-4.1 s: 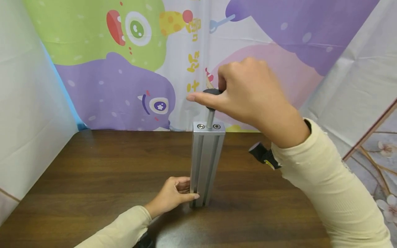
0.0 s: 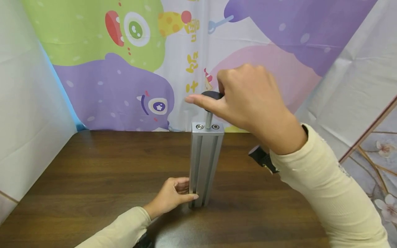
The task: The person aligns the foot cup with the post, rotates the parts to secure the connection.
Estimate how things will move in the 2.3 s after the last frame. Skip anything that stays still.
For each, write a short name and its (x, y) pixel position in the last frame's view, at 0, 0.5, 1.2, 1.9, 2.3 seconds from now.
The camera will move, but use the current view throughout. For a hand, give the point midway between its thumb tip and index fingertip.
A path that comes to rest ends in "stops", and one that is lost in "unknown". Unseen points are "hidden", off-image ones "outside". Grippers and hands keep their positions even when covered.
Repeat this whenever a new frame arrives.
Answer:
right hand: (208, 103) (201, 92) (204, 101) (203, 98) (203, 105)

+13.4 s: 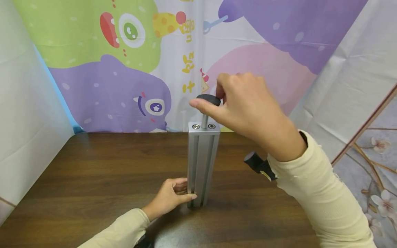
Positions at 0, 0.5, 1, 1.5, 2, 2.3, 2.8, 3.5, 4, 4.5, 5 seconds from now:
right hand: (204, 106) (203, 102) (199, 106) (199, 108) (202, 103) (204, 105) (199, 107) (203, 100) (203, 106) (198, 108) (197, 104)

